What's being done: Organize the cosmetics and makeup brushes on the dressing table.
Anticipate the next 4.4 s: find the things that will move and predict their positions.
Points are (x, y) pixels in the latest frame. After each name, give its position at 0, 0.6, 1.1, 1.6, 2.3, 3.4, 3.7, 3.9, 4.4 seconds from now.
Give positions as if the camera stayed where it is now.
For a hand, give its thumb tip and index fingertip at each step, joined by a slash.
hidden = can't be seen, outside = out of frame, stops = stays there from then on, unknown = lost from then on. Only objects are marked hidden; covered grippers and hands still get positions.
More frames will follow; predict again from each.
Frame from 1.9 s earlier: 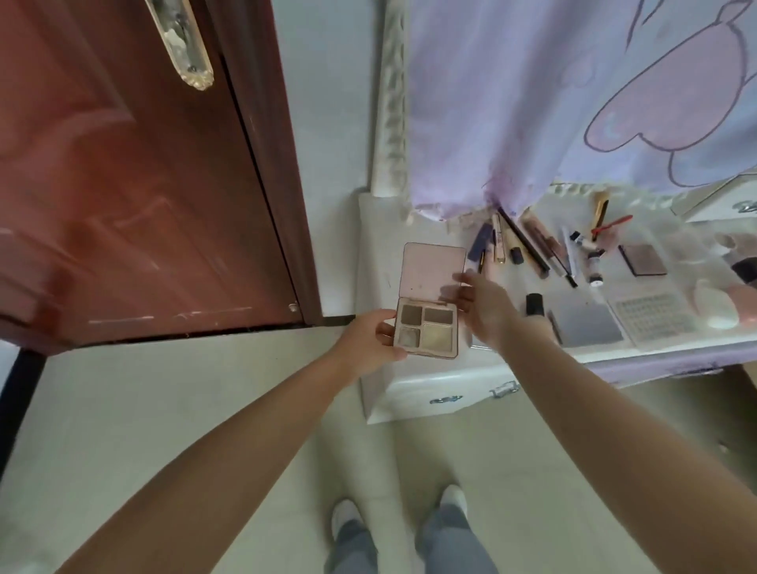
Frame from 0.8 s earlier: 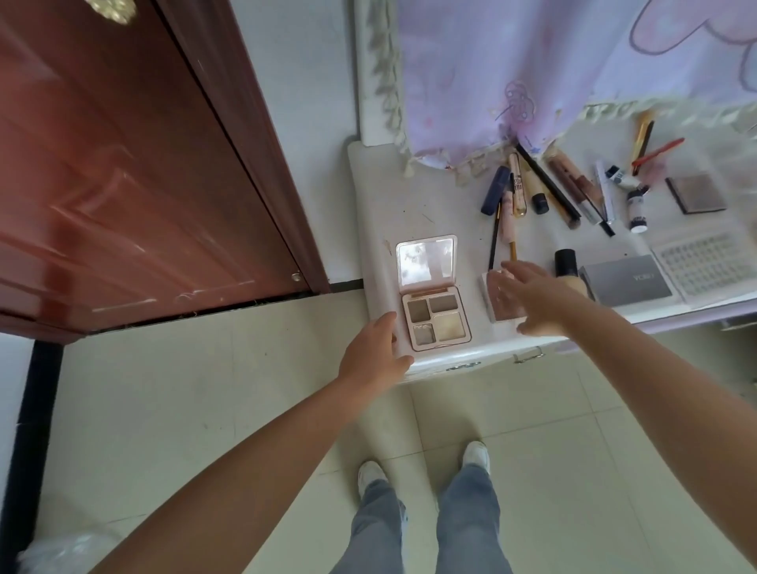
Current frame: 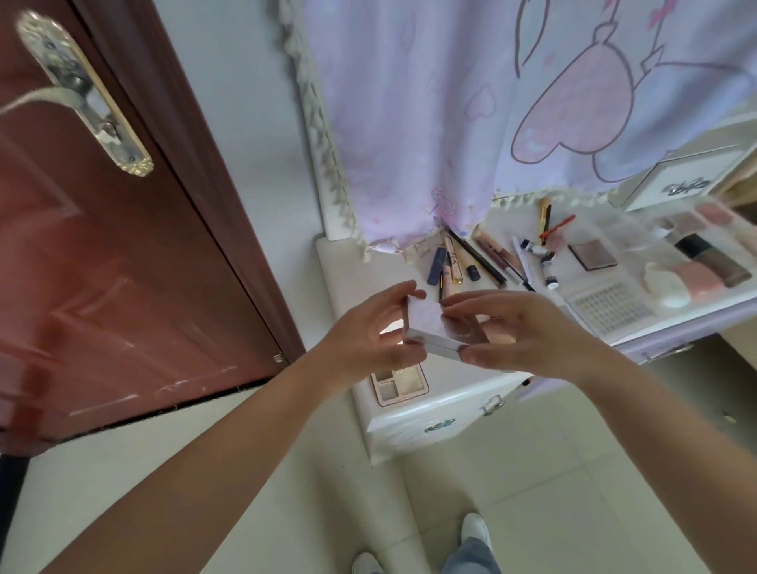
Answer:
square silver mirrored palette: (442, 328) (490, 317) (497, 333) (459, 325) (447, 371) (480, 344) (462, 343) (456, 345) (454, 342)
left hand: (425, 365)/(425, 290) (416, 307)/(437, 298) (447, 316)/(453, 322) (440, 347)/(422, 318) (438, 390)/(417, 358) (466, 372)/(459, 353) (458, 391)/(446, 372) (456, 387)/(440, 381) (450, 386)/(450, 389)
right hand: (449, 369)/(445, 318) (509, 320)/(499, 274) (511, 322)/(507, 281) (484, 307)/(479, 299) (446, 394)/(427, 367) (480, 341)/(461, 338) (449, 316)/(454, 326) (437, 312)/(440, 322) (474, 300)/(474, 296)

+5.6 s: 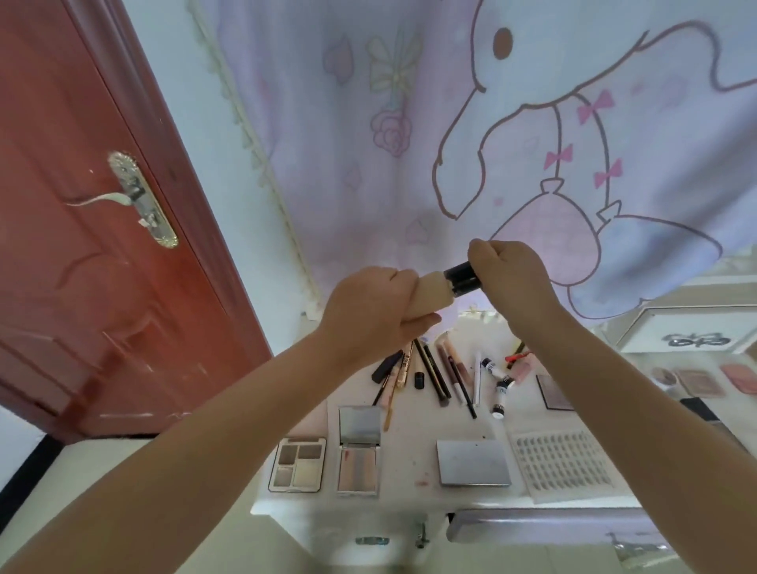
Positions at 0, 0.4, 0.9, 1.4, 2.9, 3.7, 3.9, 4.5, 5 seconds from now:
beige foundation bottle with black cap: (435, 290) (425, 264) (411, 281) (403, 299) (402, 440) (408, 450) stops
rectangular silver powder compact: (473, 463) (473, 463) (473, 463) (473, 463) (463, 461) (480, 434) (476, 390) (473, 417) (487, 540)
left hand: (440, 315)/(409, 298) (431, 283)/(410, 255) (416, 298)/(399, 272) (407, 315)/(397, 273) (407, 455)/(407, 438) (413, 442)/(391, 384) (454, 427)/(436, 352) (439, 437)/(439, 380) (450, 569)/(444, 494)
right hand: (475, 240)/(484, 273) (459, 258)/(456, 240) (447, 267)/(433, 245) (431, 276)/(429, 278) (469, 467)/(464, 438) (483, 458)/(475, 416) (474, 428)/(463, 373) (468, 448)/(463, 388) outside/(470, 519)

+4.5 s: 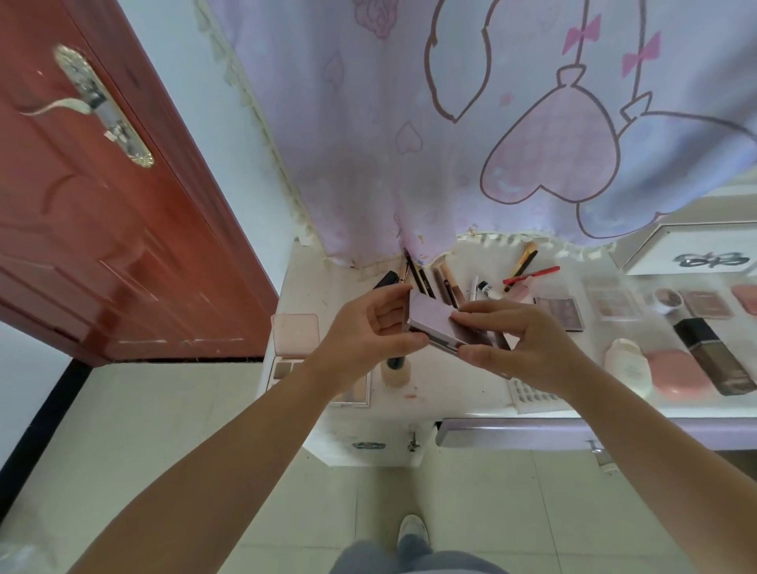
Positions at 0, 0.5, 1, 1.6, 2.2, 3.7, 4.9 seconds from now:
rectangular silver powder compact: (453, 325) (459, 438) (481, 421) (449, 374) (461, 373) stops
clear false eyelash box: (535, 393) (535, 393) (535, 393) (535, 393) (550, 374) (563, 392) (538, 393)
dark square eyeshadow palette: (561, 312) (561, 312) (561, 312) (561, 312) (561, 312) (561, 312) (561, 293)
left hand: (418, 346)/(420, 290) (424, 463)/(423, 399) (452, 450)/(447, 406) (433, 415)/(412, 393) (444, 408)/(426, 389) (525, 436)/(498, 381) (527, 427)/(498, 394)
right hand: (446, 355)/(445, 298) (468, 477)/(446, 421) (480, 398)/(464, 395) (444, 334)/(458, 352) (573, 419)/(526, 352) (576, 362)/(544, 359) (528, 307)/(517, 306)

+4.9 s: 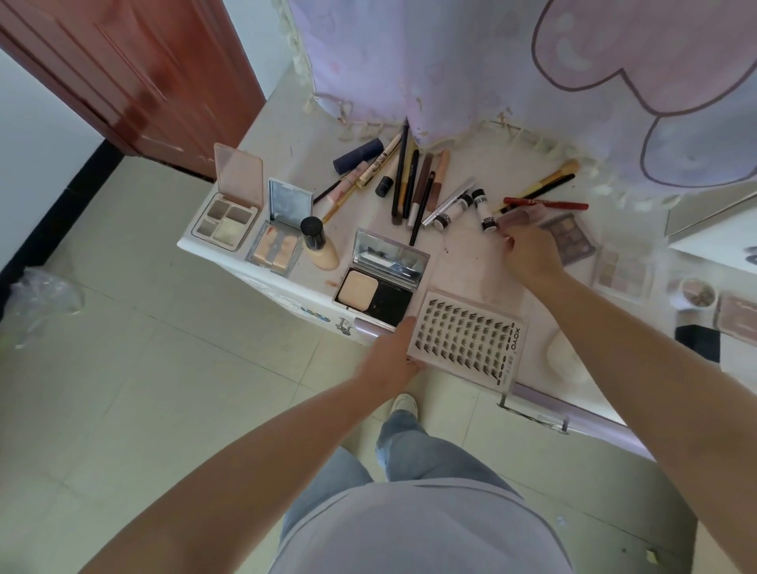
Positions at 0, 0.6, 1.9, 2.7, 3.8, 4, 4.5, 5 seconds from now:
white bottle with shiny cap: (567, 356) (584, 352) (612, 468) hidden outside outside (656, 393) (591, 362)
left hand: (426, 360)/(420, 318) (423, 346)/(412, 314) (556, 404)/(573, 355) outside outside outside (621, 392)/(599, 346) (574, 387)/(564, 350)
right hand: (511, 240)/(503, 235) (583, 311)/(602, 291) (656, 380)/(635, 423) unknown

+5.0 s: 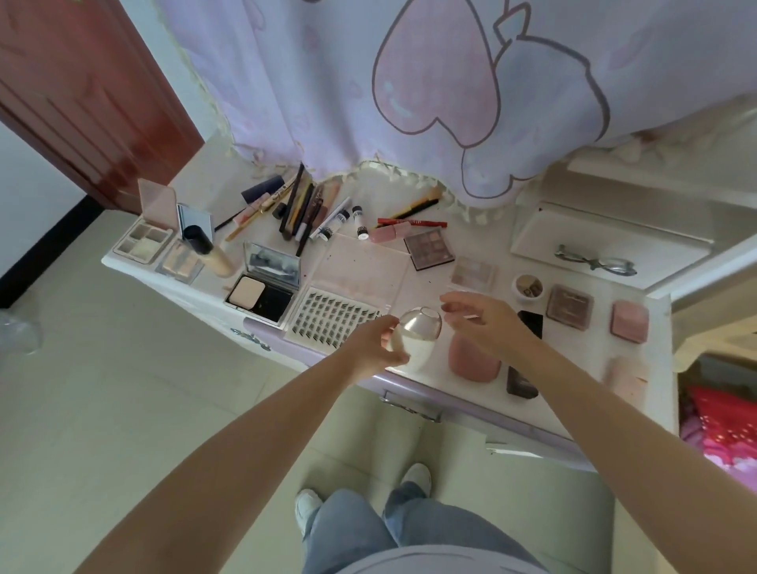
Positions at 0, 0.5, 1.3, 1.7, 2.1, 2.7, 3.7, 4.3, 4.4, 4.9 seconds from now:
rounded pink powder compact: (472, 359) (469, 354) (490, 301) (485, 283) (481, 295) (485, 358) (474, 356) (488, 351) stops
brown square bottle with black cap: (524, 361) (524, 361) (524, 361) (524, 361) (524, 361) (524, 361) (525, 357) (597, 354) (609, 344) (616, 371)
left hand: (406, 360)/(405, 332) (400, 345)/(405, 319) (451, 326)/(436, 247) (472, 327)/(471, 246) (465, 342)/(463, 259) (452, 416)/(462, 361) (448, 385)/(439, 376) (548, 382)/(528, 331) (589, 388)/(565, 337) (564, 380)/(565, 352)
right hand: (443, 316)/(435, 293) (462, 379)/(463, 329) (475, 345)/(480, 277) (476, 340)/(483, 256) (479, 345)/(471, 274) (498, 318)/(487, 325) (515, 330)/(531, 315) (597, 328)/(604, 296) (611, 320)/(633, 289) (641, 389)/(641, 363)

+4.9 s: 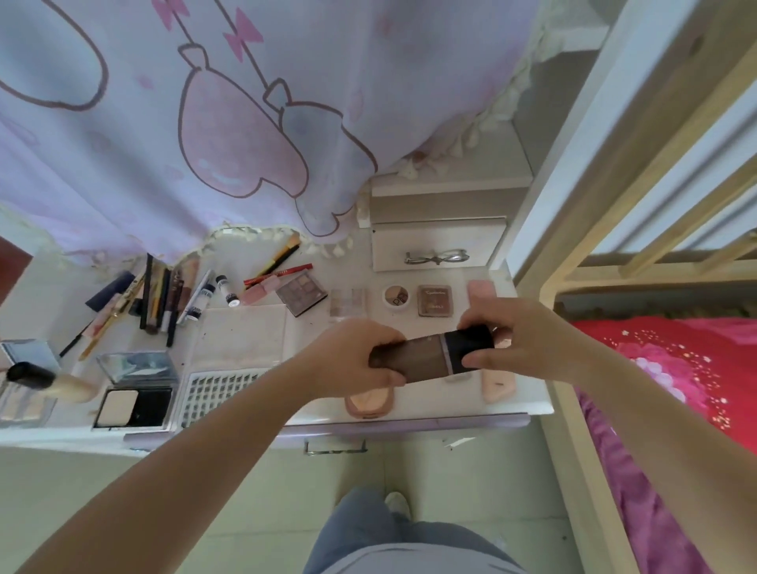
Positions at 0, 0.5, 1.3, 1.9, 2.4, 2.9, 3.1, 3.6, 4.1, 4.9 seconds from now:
brown square bottle with black cap: (432, 355) (398, 367) (419, 398) (426, 356) (415, 352) (453, 337) stops
small clear square compact: (454, 368) (454, 368) (454, 368) (454, 368) (450, 363) (489, 333) (503, 335) (507, 331) (489, 354) (449, 381)
left hand: (409, 376)/(410, 350) (372, 374)/(378, 355) (399, 425)/(411, 396) (423, 374)/(417, 353) (404, 374)/(401, 353) (461, 349)/(439, 331) (489, 345)/(486, 323) (507, 357)/(486, 341) (475, 386)/(476, 362) (436, 398)/(427, 395)
right hand: (460, 360)/(452, 340) (441, 360)/(432, 337) (430, 388)/(427, 340) (470, 360)/(460, 337) (475, 390)/(465, 372) (509, 350)/(476, 332) (517, 351)/(489, 338) (519, 355)/(496, 319) (496, 335)/(486, 337) (465, 330)/(463, 325)

